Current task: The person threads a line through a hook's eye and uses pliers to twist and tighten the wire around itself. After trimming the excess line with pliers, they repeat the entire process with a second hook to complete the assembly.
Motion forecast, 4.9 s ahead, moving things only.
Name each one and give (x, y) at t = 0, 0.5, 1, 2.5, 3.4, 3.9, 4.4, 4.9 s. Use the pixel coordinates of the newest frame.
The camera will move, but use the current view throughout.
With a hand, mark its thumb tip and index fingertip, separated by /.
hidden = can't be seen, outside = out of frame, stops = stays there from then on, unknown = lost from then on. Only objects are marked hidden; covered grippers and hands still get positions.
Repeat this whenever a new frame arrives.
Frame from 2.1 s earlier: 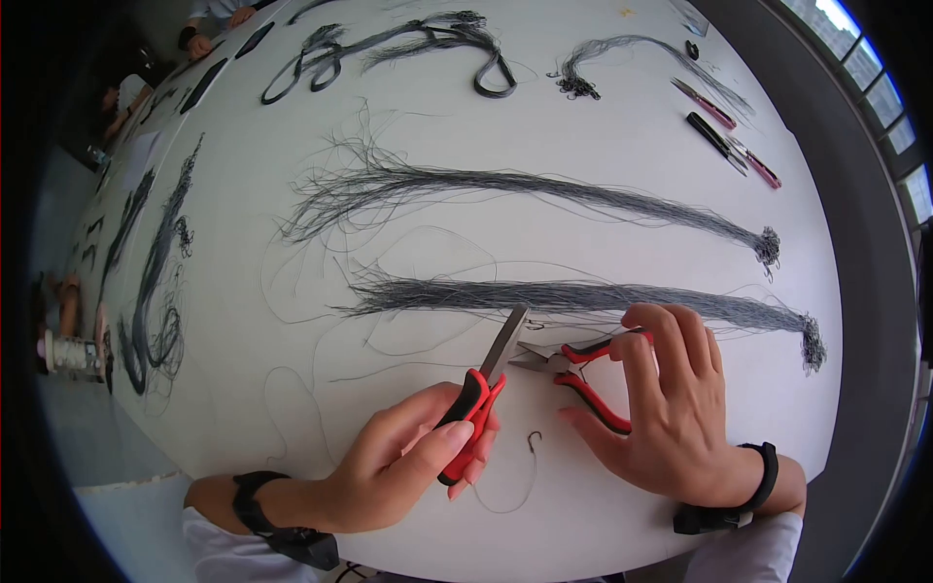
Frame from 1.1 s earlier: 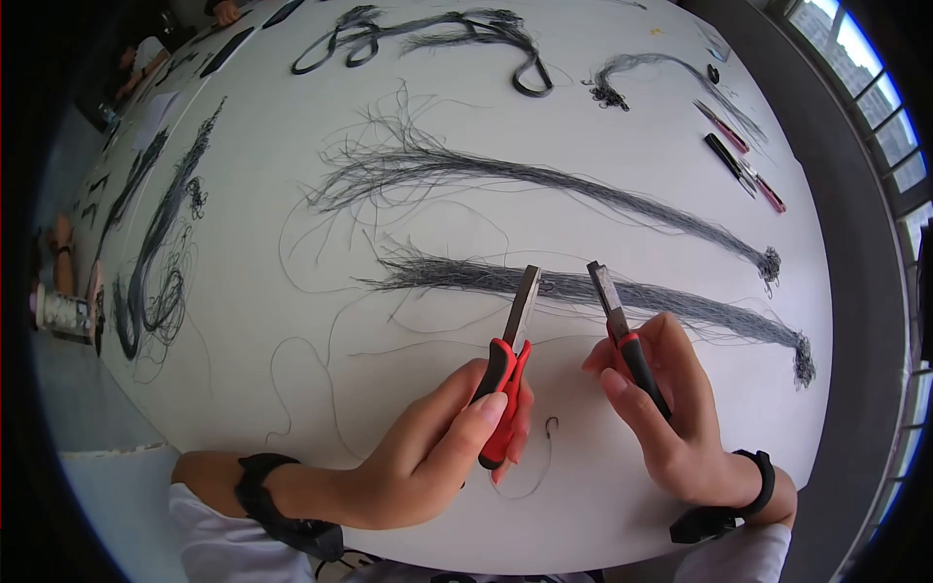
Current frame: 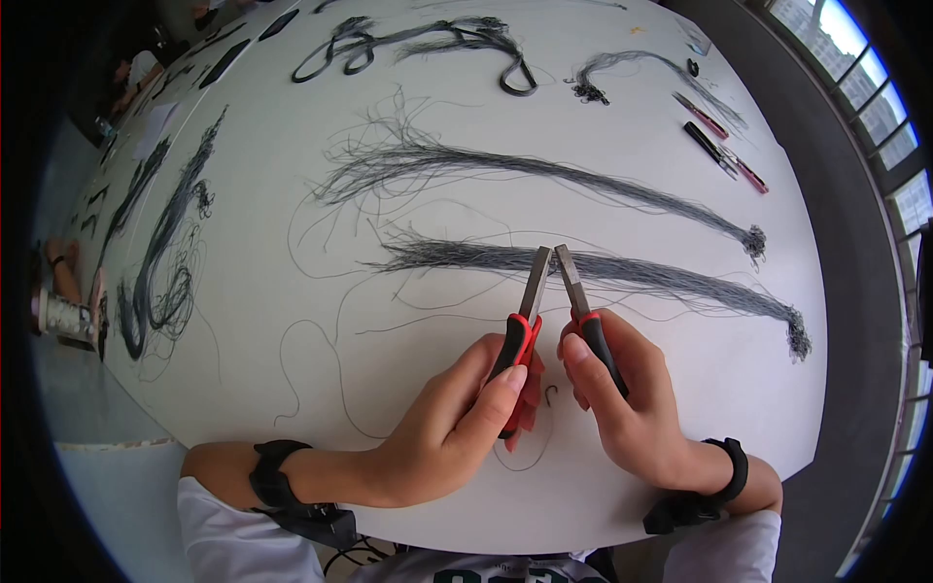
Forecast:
red and black pliers: (523, 332) (527, 333) (530, 340) (530, 356) (517, 343) (517, 334) (516, 330) (509, 329)
red and black pliers: (589, 322) (589, 324) (586, 329) (575, 344) (581, 332) stops
fishing hook with line: (554, 267) (558, 267) (558, 272) (558, 285) (543, 278) stops
left hand: (514, 373)/(542, 371) (519, 376)/(543, 377) (526, 380)/(551, 383) (524, 371)/(558, 373) (505, 328)/(526, 399) (504, 315)/(519, 395) (496, 306)/(517, 391) (493, 301)/(510, 383)
right hand: (565, 342)/(571, 362) (566, 342)/(573, 365) (570, 345)/(560, 363) (549, 363)/(557, 363) (579, 343)/(566, 377) (586, 328)/(568, 366) (595, 327)/(580, 369) (603, 306)/(596, 371)

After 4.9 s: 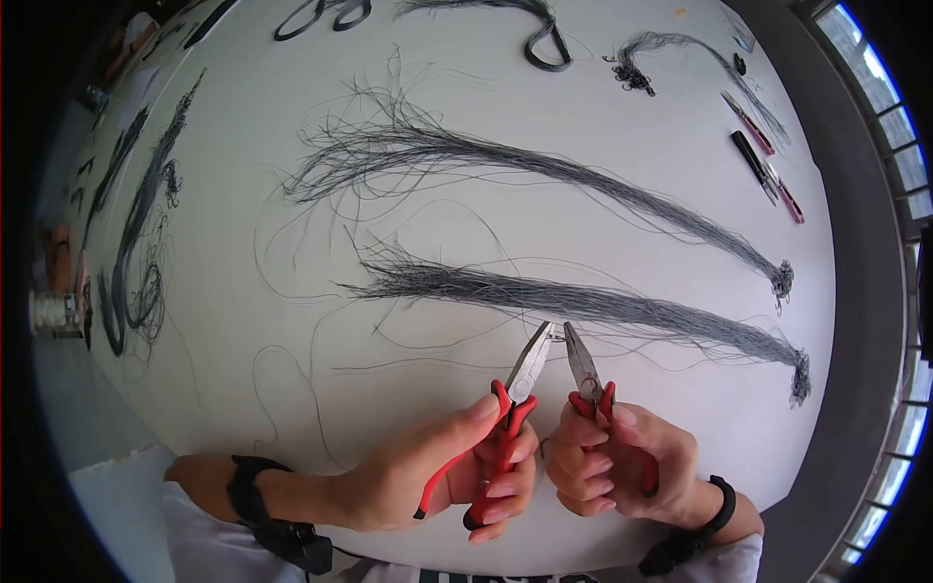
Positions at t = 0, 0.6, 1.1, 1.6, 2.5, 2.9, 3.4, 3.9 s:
red and black pliers: (512, 410) (503, 400) (500, 392) (508, 427) (470, 429) (462, 432) (471, 424) (471, 424)
red and black pliers: (596, 408) (606, 398) (609, 396) (640, 399) (636, 411) (603, 438) (597, 433) (607, 382)
fishing hook with line: (558, 337) (562, 329) (564, 326) (626, 311) (606, 340) (558, 372) (516, 436) (549, 473)
left hand: (496, 384)/(506, 466) (475, 363)/(497, 459) (469, 357)/(490, 457) (467, 438)/(504, 486) (449, 466)/(448, 417) (457, 460)/(450, 397) (481, 427)/(495, 430) (503, 461)/(523, 464)
right hand: (626, 392)/(602, 450) (640, 387)/(615, 441) (639, 383)/(619, 443) (661, 412)/(630, 443) (622, 438)/(603, 444) (587, 468)/(573, 466) (580, 469)/(584, 435) (608, 414)/(630, 372)

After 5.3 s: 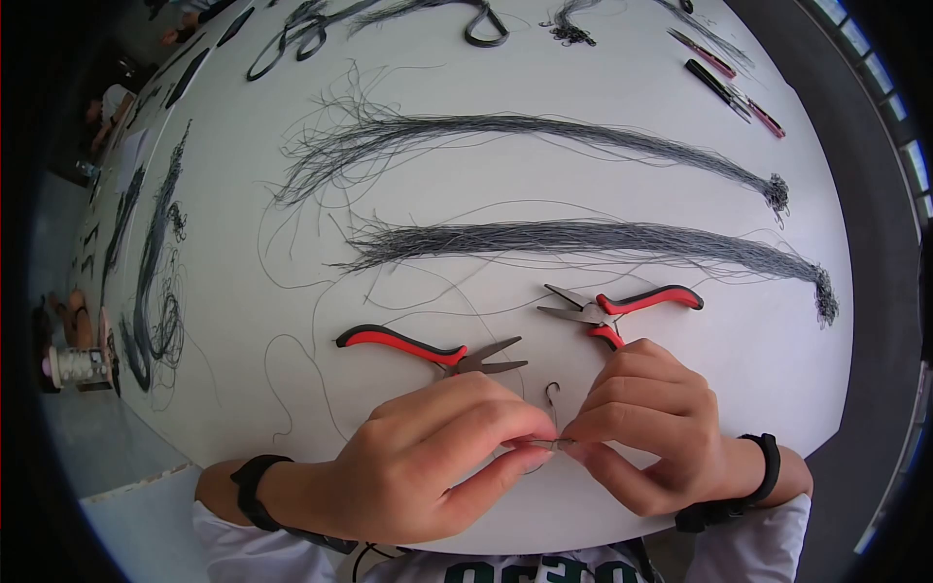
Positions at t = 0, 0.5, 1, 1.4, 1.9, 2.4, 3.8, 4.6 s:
left hand: (524, 444)/(534, 434) (513, 437)/(532, 434) (522, 440)/(538, 437) (511, 439)/(530, 432) (505, 437)/(532, 435) (511, 441)/(529, 441) stops
right hand: (583, 445)/(578, 435) (575, 445)/(569, 459) (571, 453)/(572, 455) (555, 453)/(561, 429) (558, 457)/(563, 442) (567, 447)/(563, 450) (577, 429)/(565, 456) (558, 450)/(558, 432)

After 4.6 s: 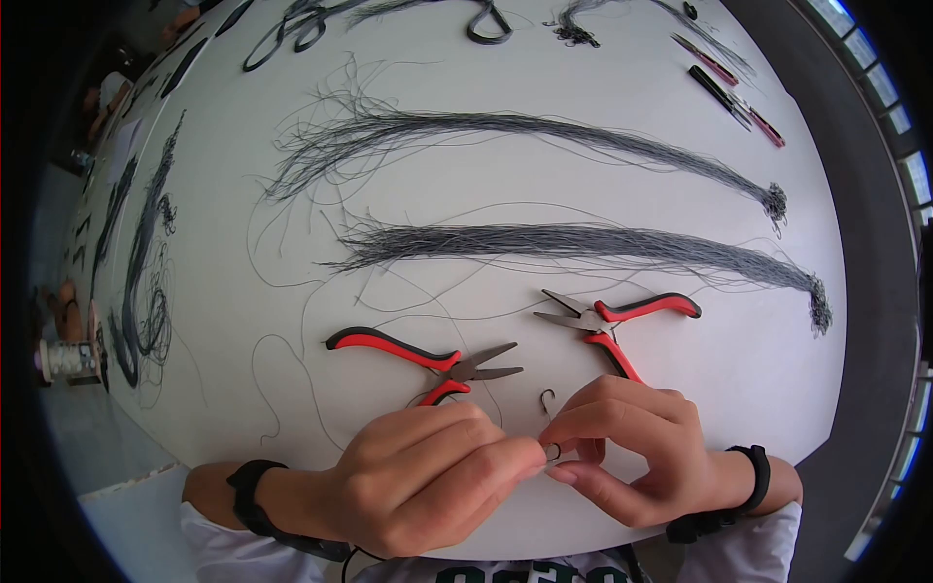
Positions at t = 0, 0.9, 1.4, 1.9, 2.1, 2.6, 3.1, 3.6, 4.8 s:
fishing hook with line: (553, 452) (552, 463) (550, 452) (550, 455) (554, 456) (556, 462) (555, 465) (547, 476) (562, 451)
right hand: (555, 460)/(557, 442) (559, 470)/(549, 471) (564, 456)/(554, 444) (562, 455)/(561, 443) (561, 453)/(569, 443) (571, 458)/(574, 451) (576, 460)/(572, 455) (553, 486)/(560, 477) (583, 455)/(563, 468)

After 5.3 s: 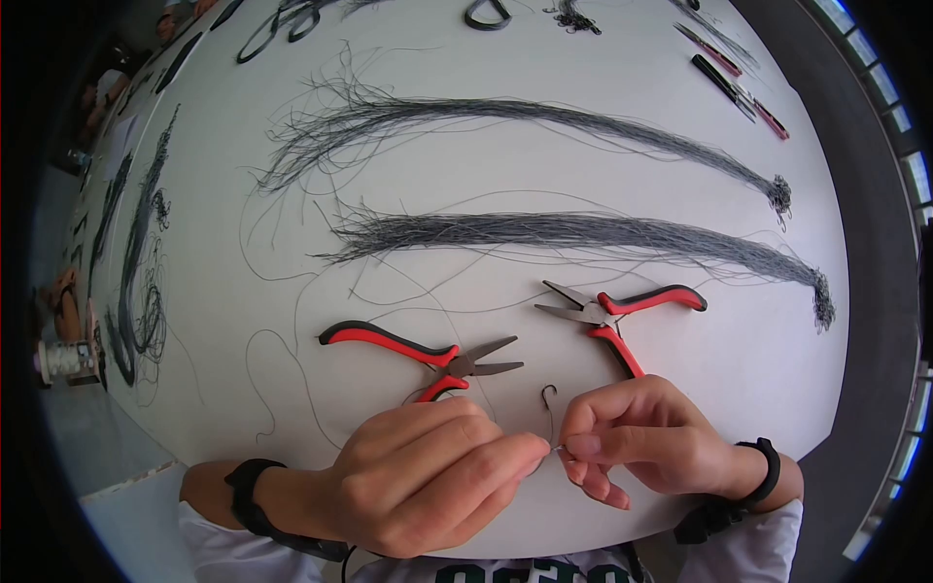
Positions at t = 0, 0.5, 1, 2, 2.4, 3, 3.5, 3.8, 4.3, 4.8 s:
right hand: (579, 440)/(564, 468) (556, 468)/(554, 466) (568, 449)/(565, 451) (558, 467)/(558, 458) (569, 451)/(565, 448) (582, 440)/(574, 458) (579, 445)/(580, 436) (578, 446)/(577, 442) (576, 464)/(572, 462) (583, 452)/(569, 473)

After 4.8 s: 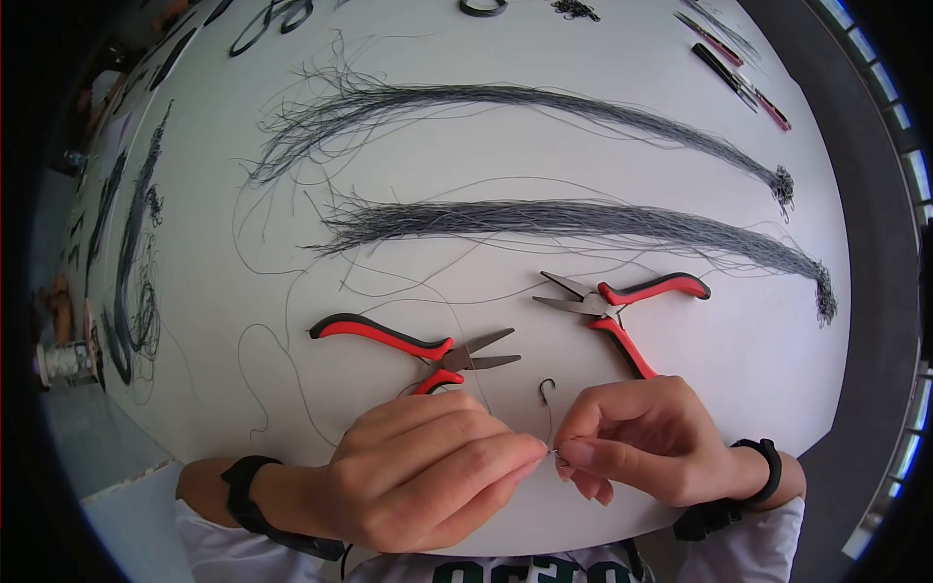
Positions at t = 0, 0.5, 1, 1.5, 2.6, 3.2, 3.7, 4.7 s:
fishing hook with line: (555, 456) (553, 459) (557, 449) (555, 457) (837, 290) (853, 325) hidden hidden
fishing hook with line: (545, 388) (545, 388) (545, 388) (545, 388) (545, 388) (545, 388) (545, 388) (582, 410)
left hand: (509, 443)/(530, 441) (499, 449)/(536, 441) (497, 443)/(530, 438) (509, 449)/(530, 443) (367, 238)/(370, 240) (343, 234)/(341, 210) (544, 449)/(510, 417) (535, 410)/(543, 397)
right hand: (582, 450)/(567, 472) (572, 456)/(561, 474) (578, 451)/(563, 463) (574, 456)/(564, 459) (812, 255)/(806, 262) (827, 277)/(825, 280) (838, 270)/(838, 278) (595, 396)/(604, 386)

